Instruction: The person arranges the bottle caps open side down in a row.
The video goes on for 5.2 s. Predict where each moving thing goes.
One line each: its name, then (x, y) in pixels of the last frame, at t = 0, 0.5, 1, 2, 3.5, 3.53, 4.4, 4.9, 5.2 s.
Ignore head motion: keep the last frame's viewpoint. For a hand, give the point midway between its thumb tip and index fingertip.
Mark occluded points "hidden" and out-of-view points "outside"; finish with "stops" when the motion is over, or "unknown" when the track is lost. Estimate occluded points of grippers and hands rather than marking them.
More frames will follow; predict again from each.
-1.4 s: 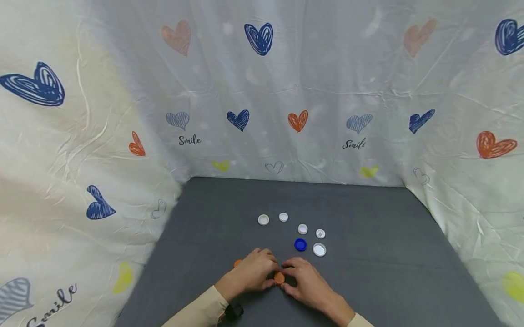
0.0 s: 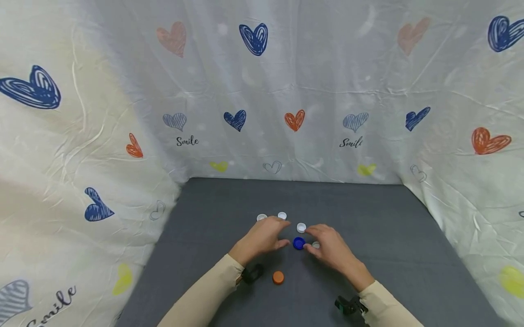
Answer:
blue bottle cap: (299, 243) (299, 243) (299, 243) (299, 244) (296, 238) (296, 237) (292, 229) stops
left hand: (289, 234) (291, 235) (294, 241) (293, 247) (292, 238) (292, 237) (288, 232) stops
right hand: (302, 239) (304, 237) (303, 241) (301, 245) (297, 238) (297, 238) (294, 232) stops

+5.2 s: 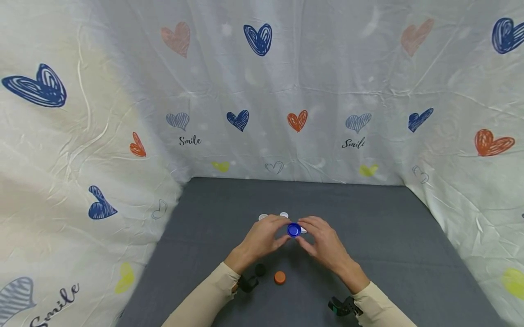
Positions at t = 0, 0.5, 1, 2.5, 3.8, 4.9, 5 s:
blue bottle cap: (294, 230) (295, 229) (294, 226) (294, 231) (306, 271) (305, 278) (305, 278)
left hand: (289, 231) (289, 230) (288, 227) (287, 231) (302, 271) (300, 272) (300, 266)
right hand: (295, 233) (295, 233) (298, 228) (296, 235) (308, 273) (307, 275) (310, 271)

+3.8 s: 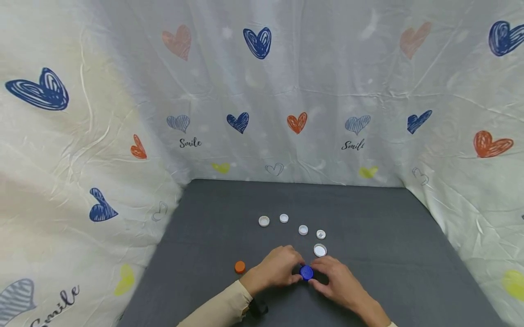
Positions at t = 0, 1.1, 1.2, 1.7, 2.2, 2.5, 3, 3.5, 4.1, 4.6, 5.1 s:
large white bottle cap: (320, 250) (320, 250) (320, 250) (320, 250) (320, 250) (320, 250) (320, 250) (320, 249) (320, 247) (317, 238) (310, 232)
left hand: (302, 273) (300, 274) (300, 267) (300, 251) (309, 245) (311, 250) (312, 251) (311, 251) (313, 249) (311, 239) (305, 235)
right hand: (308, 275) (308, 277) (310, 272) (319, 252) (322, 246) (322, 247) (322, 248) (321, 250) (320, 249) (317, 240) (312, 235)

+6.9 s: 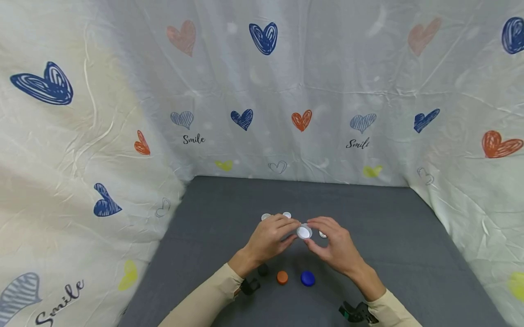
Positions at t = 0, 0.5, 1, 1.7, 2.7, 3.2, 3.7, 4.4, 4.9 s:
large white bottle cap: (304, 232) (303, 230) (299, 229) (299, 231) (272, 226) (255, 227) (247, 239) (243, 245) (244, 246)
left hand: (298, 232) (297, 232) (295, 231) (292, 231) (268, 228) (250, 230) (241, 241) (236, 248) (240, 231)
right hand: (304, 234) (306, 232) (304, 231) (301, 234) (273, 229) (255, 230) (248, 240) (244, 248) (254, 229)

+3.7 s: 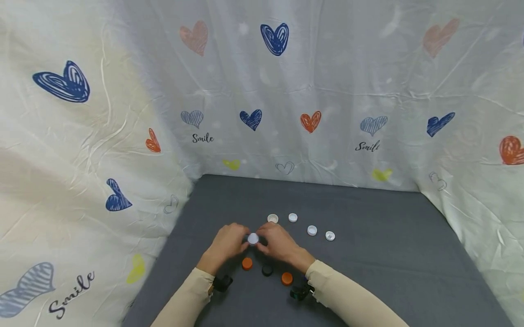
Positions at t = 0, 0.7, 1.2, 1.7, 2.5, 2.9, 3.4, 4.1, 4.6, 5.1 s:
off-white bottle cap: (273, 219) (273, 219) (273, 219) (273, 219) (273, 219) (274, 218) (274, 217) (277, 208) (281, 210) (284, 216)
left hand: (247, 241) (241, 247) (246, 230) (260, 216) (265, 222) (265, 222) (267, 220) (273, 209) (275, 212) (278, 218)
right hand: (254, 240) (250, 247) (260, 229) (274, 215) (275, 220) (275, 221) (275, 218) (277, 209) (282, 213) (285, 218)

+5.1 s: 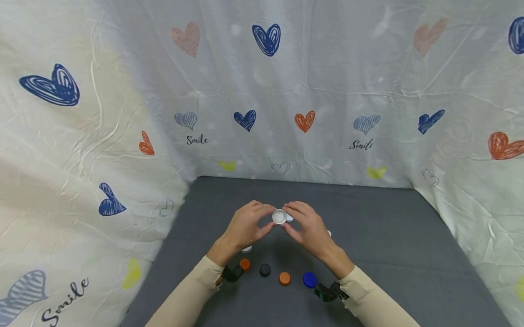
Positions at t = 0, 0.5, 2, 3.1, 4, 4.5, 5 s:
off-white bottle cap: (279, 216) (281, 223) (281, 222) (282, 227) (271, 231) (267, 238) (264, 244)
left hand: (274, 218) (276, 225) (274, 224) (275, 227) (266, 233) (262, 238) (258, 246)
right hand: (280, 218) (283, 224) (286, 225) (283, 229) (270, 233) (266, 240) (264, 246)

